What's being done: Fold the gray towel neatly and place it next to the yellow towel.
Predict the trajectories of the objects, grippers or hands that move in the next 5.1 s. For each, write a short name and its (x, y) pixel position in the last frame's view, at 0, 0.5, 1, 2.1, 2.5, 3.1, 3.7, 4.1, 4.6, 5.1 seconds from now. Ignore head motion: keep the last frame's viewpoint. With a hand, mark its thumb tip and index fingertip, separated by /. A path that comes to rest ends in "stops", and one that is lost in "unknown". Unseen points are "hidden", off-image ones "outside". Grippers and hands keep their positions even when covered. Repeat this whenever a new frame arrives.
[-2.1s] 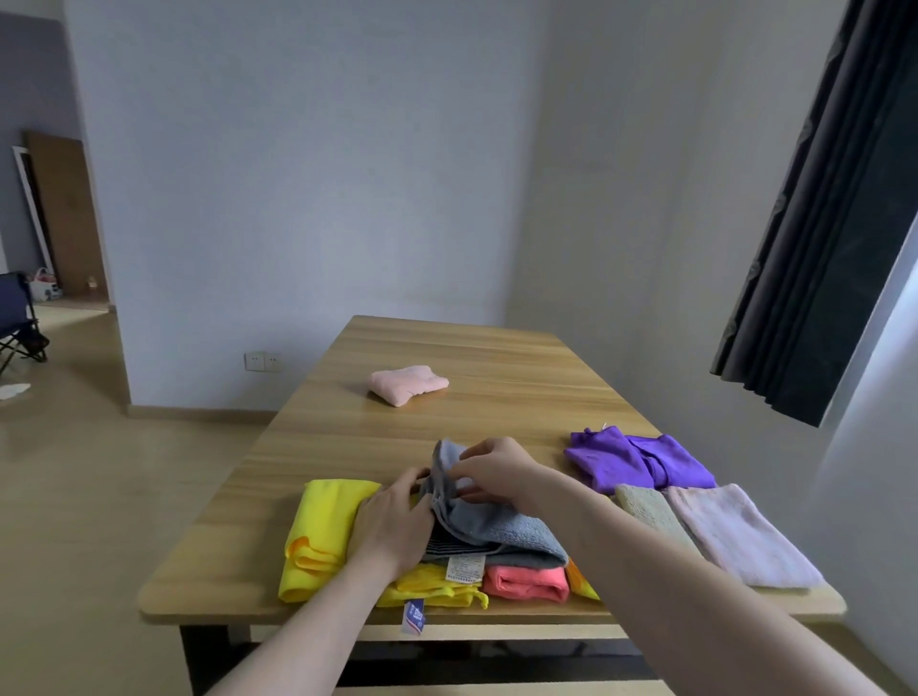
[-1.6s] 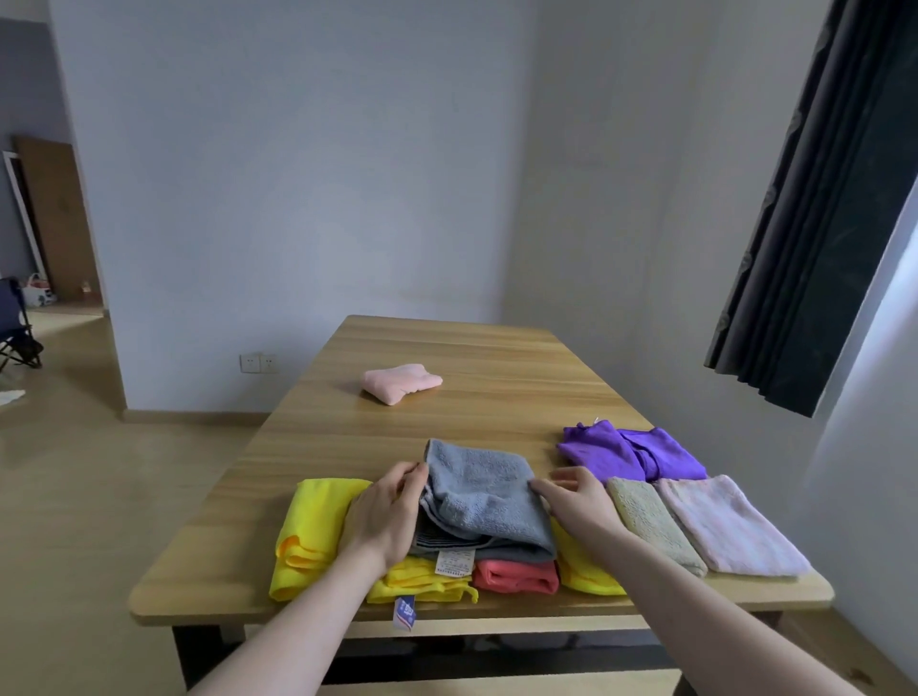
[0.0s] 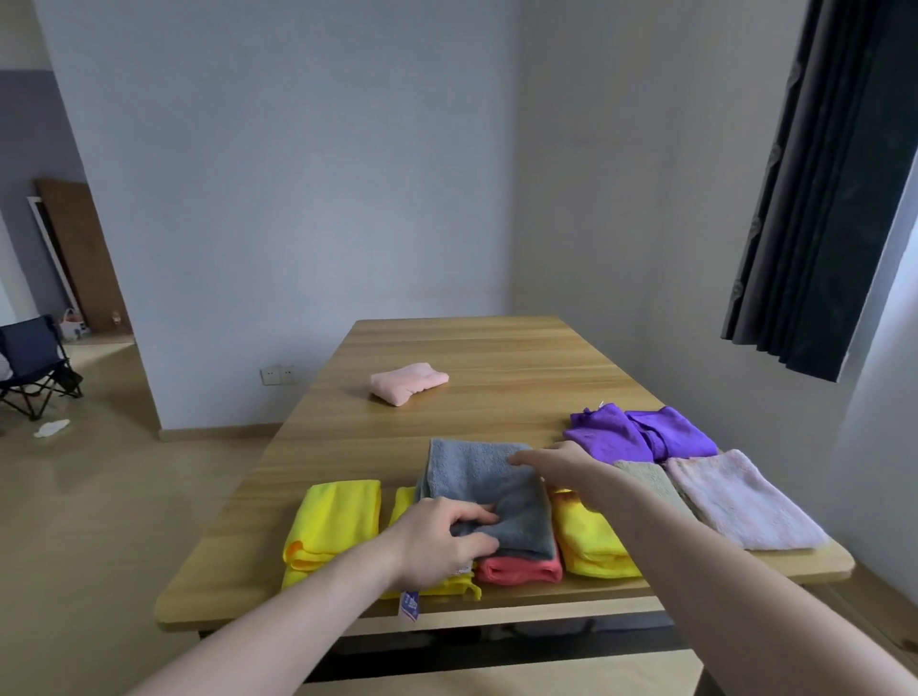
gray towel: (488, 492) (477, 483) (461, 499) (465, 519) (483, 525) (486, 529) (476, 521) (481, 469) (504, 394) (542, 400)
left hand: (499, 536)/(499, 514) (486, 539)/(496, 514) (457, 527)/(427, 496) (445, 504)/(419, 444) (475, 520)/(463, 470) (453, 474)/(458, 483) (448, 494)/(431, 500) (455, 442)/(458, 448) (473, 391)/(472, 389) (527, 381)/(518, 381)
right hand: (506, 459)/(534, 466) (503, 459)/(504, 449) (534, 488)/(500, 474) (505, 560)/(482, 517) (506, 552)/(489, 500) (513, 489)/(503, 476) (519, 519)/(546, 515) (525, 451)/(521, 450) (541, 422)/(550, 417) (538, 443)/(567, 443)

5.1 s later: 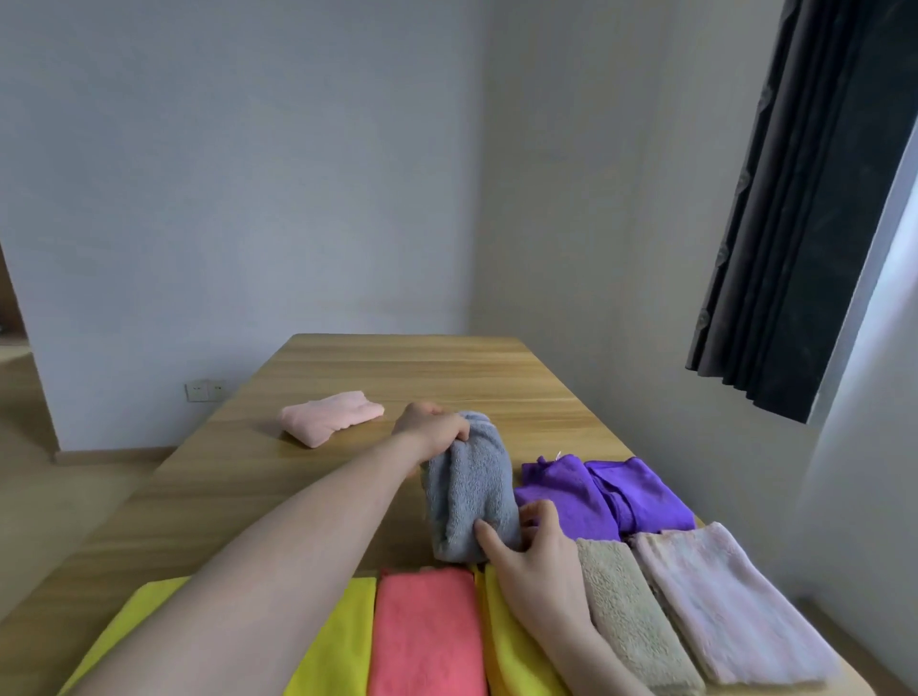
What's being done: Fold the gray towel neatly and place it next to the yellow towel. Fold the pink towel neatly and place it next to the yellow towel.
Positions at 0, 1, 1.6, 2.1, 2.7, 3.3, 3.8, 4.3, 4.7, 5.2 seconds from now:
gray towel: (470, 487) (503, 500) (488, 492) (471, 484) (454, 487) hidden hidden hidden hidden hidden
light pink towel: (330, 416) (330, 416) (330, 416) (330, 414) (344, 423) (391, 392) (414, 609) (440, 565) (339, 593) (406, 554)
left hand: (468, 433)/(456, 432) (491, 496)/(485, 471) (439, 462)/(433, 439) (320, 454)/(324, 444) (312, 402)/(309, 397) (336, 304)/(352, 305) (382, 500)/(372, 454) (382, 383)/(372, 393) (433, 224)/(436, 266) (318, 351)/(189, 338)
right hand: (475, 524)/(514, 522) (519, 530)/(523, 481) (502, 537)/(501, 495) (498, 538)/(505, 485) (498, 538)/(507, 486) (439, 438)/(464, 431) (474, 379)/(492, 423) (582, 281)/(631, 388) (384, 435)/(437, 353) (558, 275)/(601, 292)

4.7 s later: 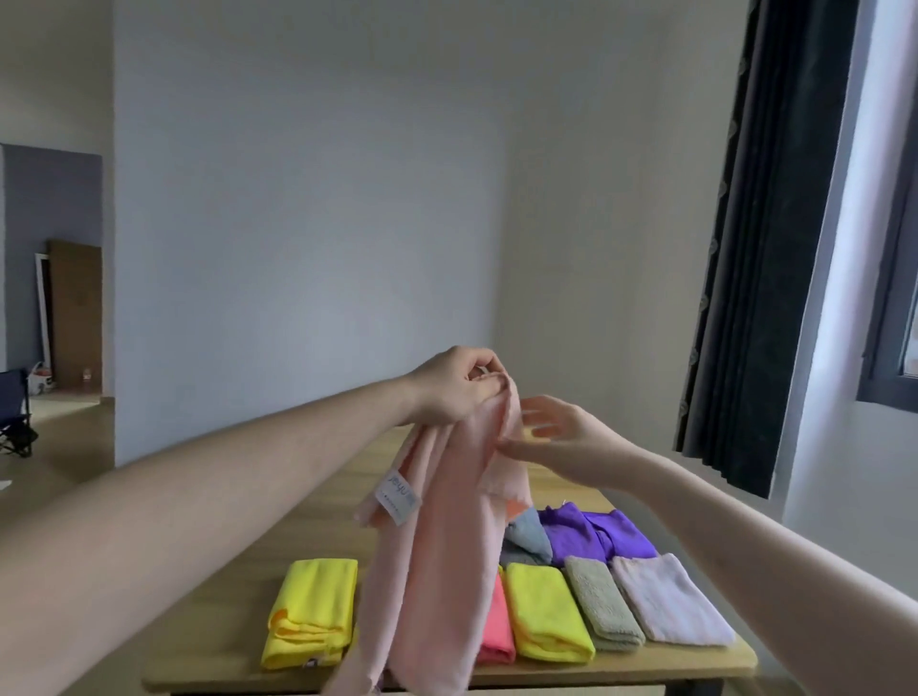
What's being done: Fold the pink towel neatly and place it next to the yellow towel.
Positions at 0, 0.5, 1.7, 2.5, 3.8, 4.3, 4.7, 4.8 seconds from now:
light pink towel: (448, 531) (485, 511) (497, 441) (474, 594) (473, 597) (468, 590) (427, 589) (417, 591)
left hand: (506, 373)/(505, 387) (468, 415)/(429, 408) (406, 352)/(411, 362) (374, 546)/(359, 564) (362, 563)/(357, 567) (364, 564)/(362, 573) (349, 571)/(362, 566) (349, 571)/(363, 564)
right hand: (493, 442)/(502, 418) (549, 392)/(561, 401) (599, 371)/(608, 393) (583, 542)/(585, 551) (559, 569)/(578, 584) (540, 535)/(544, 542) (449, 518)/(456, 516) (426, 519)/(431, 520)

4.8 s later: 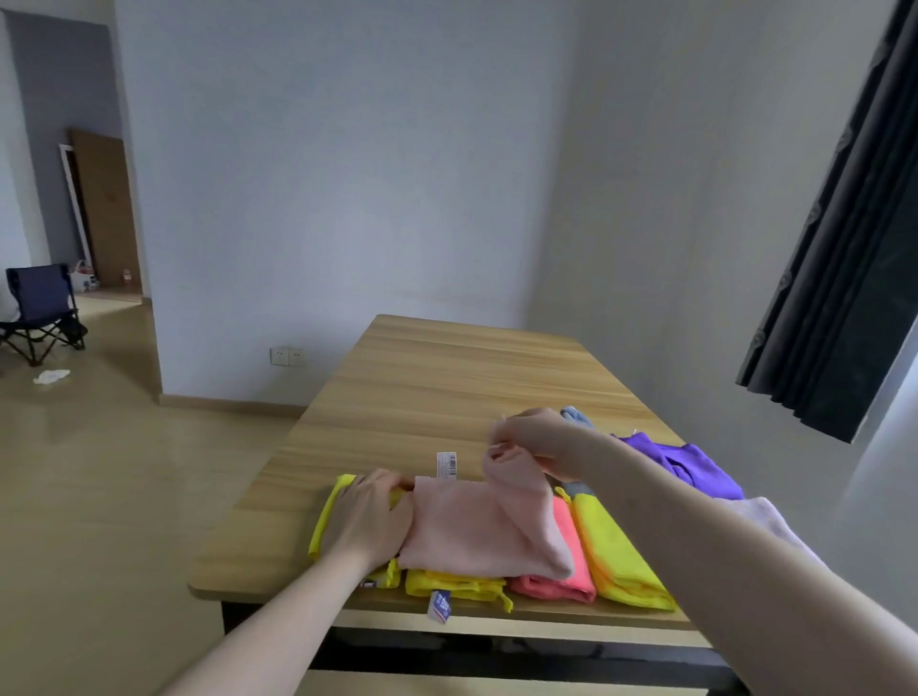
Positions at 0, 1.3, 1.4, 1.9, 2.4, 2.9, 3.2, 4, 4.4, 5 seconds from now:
light pink towel: (488, 524) (476, 519) (473, 517) (443, 521) (437, 518) (437, 511) (437, 515) (456, 475) (514, 427) (508, 448)
left hand: (402, 491)/(416, 484) (451, 543)/(455, 491) (448, 546)/(453, 493) (417, 525)/(423, 477) (421, 510)/(412, 472) (417, 519)/(419, 478) (442, 477)/(413, 472) (474, 431)/(472, 424) (515, 389)/(507, 385) (503, 418)/(478, 388)
right hand: (493, 444)/(498, 444) (507, 505)/(518, 508) (499, 497)/(508, 497) (439, 474)/(445, 454) (458, 493)/(446, 458) (431, 516)/(465, 496) (433, 519)/(455, 536) (470, 488)/(479, 481) (527, 454)/(520, 454) (526, 462)/(532, 443)

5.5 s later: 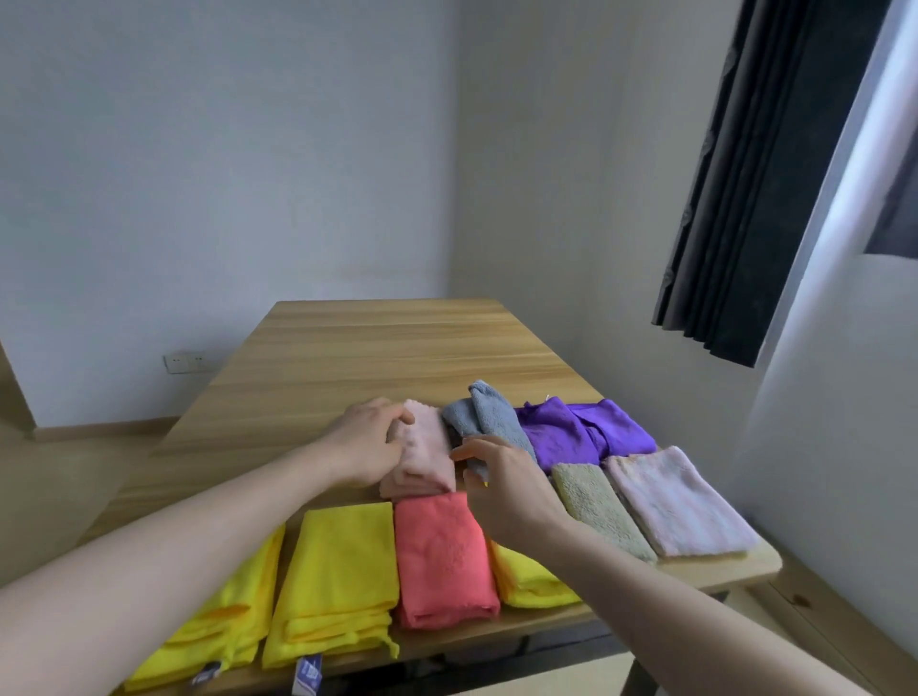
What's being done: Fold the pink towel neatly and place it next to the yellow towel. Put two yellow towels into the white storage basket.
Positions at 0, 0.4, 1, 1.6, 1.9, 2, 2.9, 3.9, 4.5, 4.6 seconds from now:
yellow towel: (222, 617) (222, 617) (222, 617) (222, 617) (201, 616) (198, 615) (431, 381) (850, 114) (812, 164) (806, 163)
yellow towel: (339, 578) (339, 578) (339, 578) (339, 578) (341, 582) (344, 579) (528, 429) outside (883, 257) (873, 254)
left hand: (397, 437)/(412, 420) (538, 519)/(549, 482) (555, 625)/(560, 554) (253, 547)/(251, 510) (208, 572)/(217, 504) (224, 572)/(228, 504) (392, 368)/(394, 358) (748, 225)/(725, 217) (762, 226)/(742, 233) (760, 220)/(737, 231)
right hand: (480, 470)/(455, 455) (668, 524)/(647, 494) (673, 547)/(661, 512) (454, 583)/(444, 532) (358, 541)/(374, 498) (355, 547)/(369, 495) (535, 399)/(528, 378) outside outside/(906, 227) (908, 232)/(897, 226)

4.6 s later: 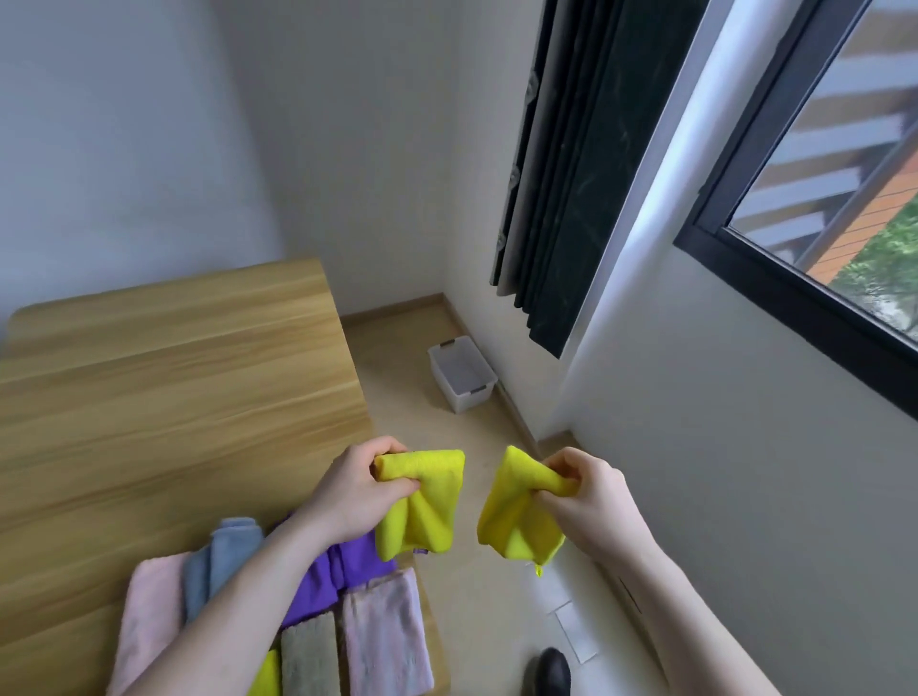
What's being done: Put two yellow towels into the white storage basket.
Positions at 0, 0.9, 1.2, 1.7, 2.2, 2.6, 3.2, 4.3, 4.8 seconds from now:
yellow towel: (420, 501) (460, 298) (424, 260) (415, 227) (422, 208) (419, 213) (440, 271) (460, 350) (456, 338)
yellow towel: (522, 507) (516, 305) (478, 268) (458, 233) (459, 217) (455, 222) (460, 285) (460, 361) (462, 351)
left hand: (417, 483)/(411, 467) (452, 295)/(445, 289) (419, 259)/(416, 252) (412, 224)/(409, 219) (420, 205)/(420, 204) (420, 210)/(422, 208) (442, 264)/(445, 268) (457, 347)/(463, 337) (437, 334)/(447, 329)
right hand: (548, 497)/(543, 485) (526, 295)/(523, 291) (489, 261)/(488, 257) (466, 227)/(465, 222) (466, 212)/(467, 213) (463, 221)/(465, 221) (468, 287)/(468, 287) (466, 363)/(472, 363) (465, 362)/(482, 358)

